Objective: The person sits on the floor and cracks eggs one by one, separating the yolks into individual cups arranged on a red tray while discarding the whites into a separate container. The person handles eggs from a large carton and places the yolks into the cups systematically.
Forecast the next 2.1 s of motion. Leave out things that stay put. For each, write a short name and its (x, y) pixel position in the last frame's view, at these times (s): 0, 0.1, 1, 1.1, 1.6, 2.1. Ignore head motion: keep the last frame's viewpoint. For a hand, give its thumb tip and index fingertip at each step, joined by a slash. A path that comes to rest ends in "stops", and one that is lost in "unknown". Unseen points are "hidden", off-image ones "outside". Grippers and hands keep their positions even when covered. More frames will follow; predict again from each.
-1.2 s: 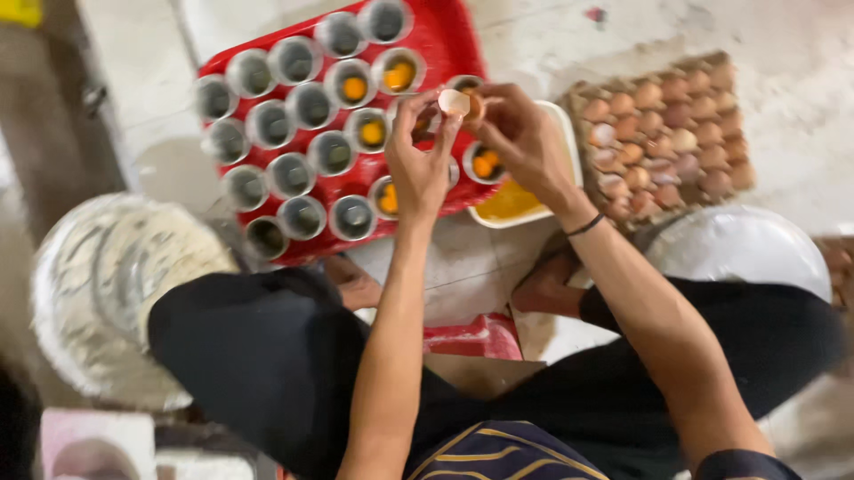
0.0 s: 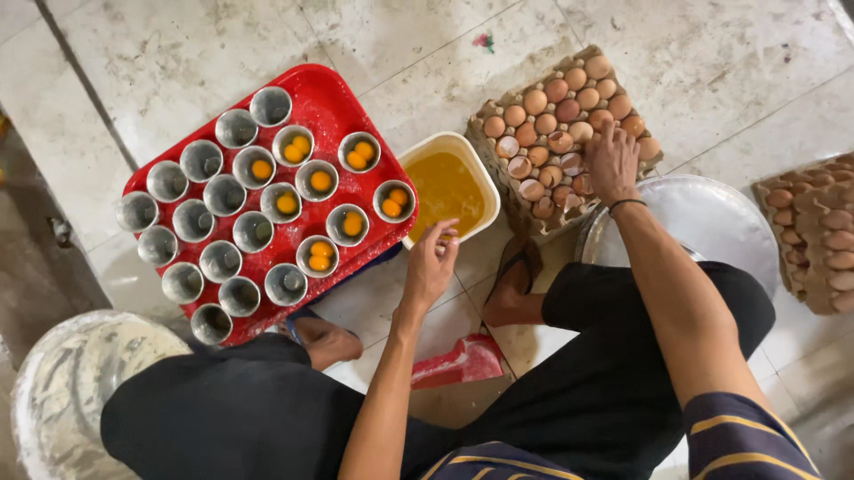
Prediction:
brown egg: hidden hidden (480, 217) (480, 209) (455, 211) (454, 202)
left hand: (456, 237)/(459, 216) (452, 234)/(456, 213) (432, 243)/(435, 226) (440, 243)/(442, 224) (448, 226)/(447, 199) (450, 215)/(447, 190)
right hand: (593, 142)/(602, 124) (597, 142)/(605, 128) (480, 219)/(471, 206) (476, 213)/(470, 196) (456, 211)/(452, 192) (457, 219)/(452, 183)

